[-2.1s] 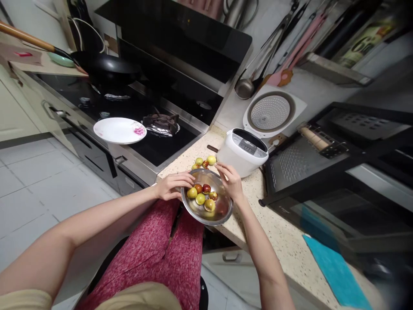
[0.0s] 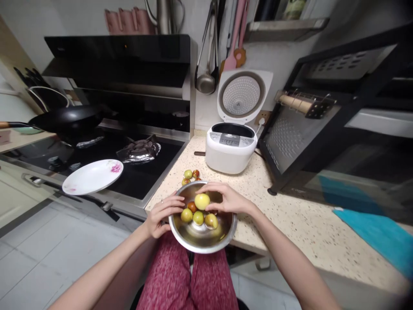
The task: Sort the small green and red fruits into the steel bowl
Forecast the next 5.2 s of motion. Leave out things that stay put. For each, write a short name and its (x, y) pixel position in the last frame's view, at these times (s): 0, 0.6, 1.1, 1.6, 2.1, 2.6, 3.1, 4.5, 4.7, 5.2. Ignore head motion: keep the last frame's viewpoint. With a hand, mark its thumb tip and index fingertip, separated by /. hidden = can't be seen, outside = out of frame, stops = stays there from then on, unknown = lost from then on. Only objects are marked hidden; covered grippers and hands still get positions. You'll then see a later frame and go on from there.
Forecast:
steel bowl: (203, 218) (202, 211) (202, 209) (203, 207) (203, 207) (203, 215) stops
large pale yellow fruit: (202, 201) (202, 208) (204, 219) (206, 225) (205, 225) (204, 213) stops
light green fruit: (188, 174) (188, 174) (188, 174) (188, 174) (188, 174) (188, 174) (188, 174) (188, 174) (192, 170) (181, 208)
right hand: (203, 210)/(195, 195) (205, 213)/(197, 194) (208, 221)/(196, 202) (206, 220)/(196, 203) (207, 209)/(200, 201) (203, 197)/(197, 184) (201, 191)/(195, 179) (191, 176)/(185, 172) (196, 173)/(190, 167) (193, 201)/(180, 202)

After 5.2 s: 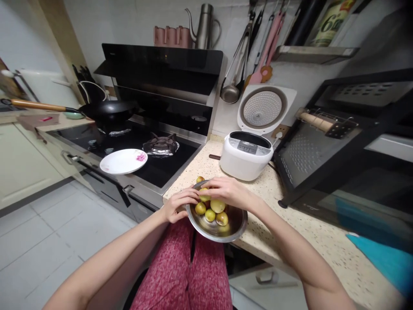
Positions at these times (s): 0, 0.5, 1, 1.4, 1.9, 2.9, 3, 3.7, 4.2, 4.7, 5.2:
steel bowl: (217, 212) (217, 211) (216, 211) (216, 210) (224, 219) (225, 217) (224, 215) stops
light green fruit: (205, 195) (206, 203) (220, 225) stops
small red fruit: (212, 177) (212, 177) (212, 177) (212, 177) (212, 177) (226, 184) (227, 193) (228, 196) stops
mottled green-brown fruit: (200, 180) (200, 180) (200, 180) (200, 180) (200, 180) (200, 180) (200, 180) (200, 180) (200, 177) (200, 173) (212, 191)
left hand: (188, 218)/(199, 206) (188, 218)/(199, 205) (187, 217)/(199, 205) (189, 220)/(199, 207) (196, 228)/(201, 217) (198, 228)/(206, 215) (197, 226)/(205, 213) (193, 218)/(205, 204) (201, 184)/(209, 176) (196, 178)/(199, 169) (200, 196)/(209, 187)
right hand: (208, 196)/(197, 194) (212, 202)/(198, 207) (215, 194)/(205, 193) (219, 176)/(212, 177) (214, 180)/(207, 175) (229, 188)/(221, 182) (233, 195)/(223, 190) (233, 197)/(225, 195) stops

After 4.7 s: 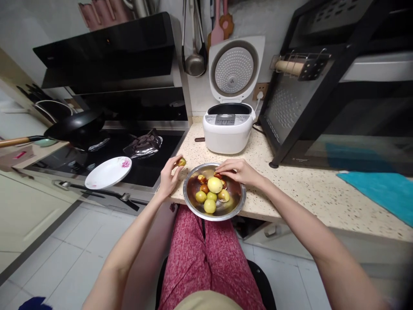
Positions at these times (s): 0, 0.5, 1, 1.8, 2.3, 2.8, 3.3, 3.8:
steel bowl: (214, 192) (214, 192) (214, 192) (214, 192) (214, 192) (218, 188) (217, 183) (195, 163)
small red fruit: (218, 175) (217, 175) (217, 175) (210, 173) (193, 142) stops
mottled green-brown fruit: (182, 162) (191, 177) (193, 184) stops
left hand: (182, 167)/(183, 157) (188, 183)/(195, 173) (187, 183)/(198, 178) (186, 183)/(199, 178) (186, 182)/(199, 176) (195, 204)/(203, 187) (198, 177)/(194, 162) (180, 163)/(174, 145)
right hand: (220, 173)/(214, 174) (220, 173)/(214, 175) (220, 173)/(214, 175) (223, 181)/(215, 181) (223, 223)/(218, 214) (234, 207)/(227, 207) (216, 213)/(213, 194) (198, 180)/(205, 153)

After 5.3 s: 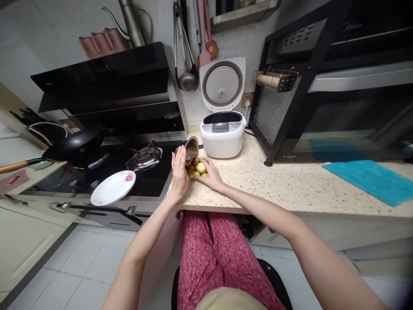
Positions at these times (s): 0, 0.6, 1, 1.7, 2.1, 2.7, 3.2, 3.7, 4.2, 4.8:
steel bowl: (190, 151) (184, 154) (169, 151) (218, 192) (223, 193) (232, 190) (234, 190) (229, 192) stops
large pale yellow fruit: (201, 167) (201, 166) (192, 157) stops
light green fruit: (217, 204) (217, 204) (217, 204) (217, 204) (217, 204) (217, 204) (204, 174) (208, 183) (209, 189) (220, 188)
left hand: (185, 166)/(185, 149) (179, 164)/(178, 148) (159, 157)/(145, 142) (197, 184)/(197, 165) (202, 181)/(200, 168) (199, 175)/(204, 169) (201, 179)/(206, 172) (204, 189)/(210, 180) (205, 187)/(213, 187) (202, 188)/(212, 189)
right hand: (195, 176)/(197, 158) (196, 175)/(197, 158) (199, 168)/(201, 156) (218, 152)/(215, 158) (216, 168)/(213, 165) (228, 170)/(224, 166) (221, 171)/(216, 167) (216, 178)/(208, 176) (220, 188)/(210, 187) (217, 180)/(210, 180)

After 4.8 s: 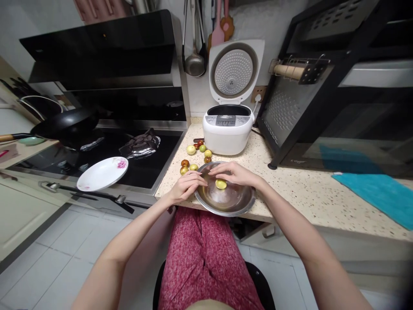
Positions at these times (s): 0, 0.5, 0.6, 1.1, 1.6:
left hand: (198, 185)/(208, 187) (187, 171)/(196, 168) (183, 165)/(189, 158) (192, 174)/(199, 166) (193, 178)/(199, 167)

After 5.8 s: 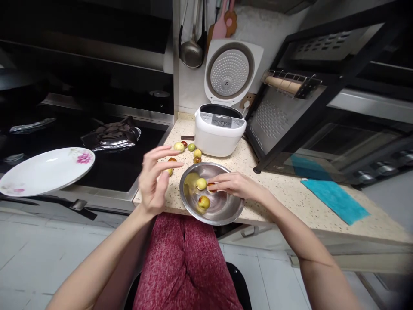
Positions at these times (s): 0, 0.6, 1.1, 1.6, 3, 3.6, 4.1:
steel bowl: (212, 194) (212, 194) (212, 194) (212, 194) (212, 194) (212, 194) (197, 189)
mottled green-brown fruit: (169, 171) hidden hidden (180, 172) (193, 190) (204, 190) (204, 190)
dark red fruit: (212, 187) (210, 188) (220, 189) stops
left hand: (166, 173)/(179, 166) (176, 166)/(183, 164) (172, 171)/(176, 169) (178, 176)/(181, 170) (187, 194)/(200, 194) (188, 190)/(194, 197) (163, 173)/(176, 193)
right hand: (218, 189)/(206, 192) (214, 188)/(203, 187) (214, 185)/(209, 183) (212, 182)/(208, 182) (211, 184)/(206, 184) (212, 180)/(208, 180) (213, 164)/(207, 163)

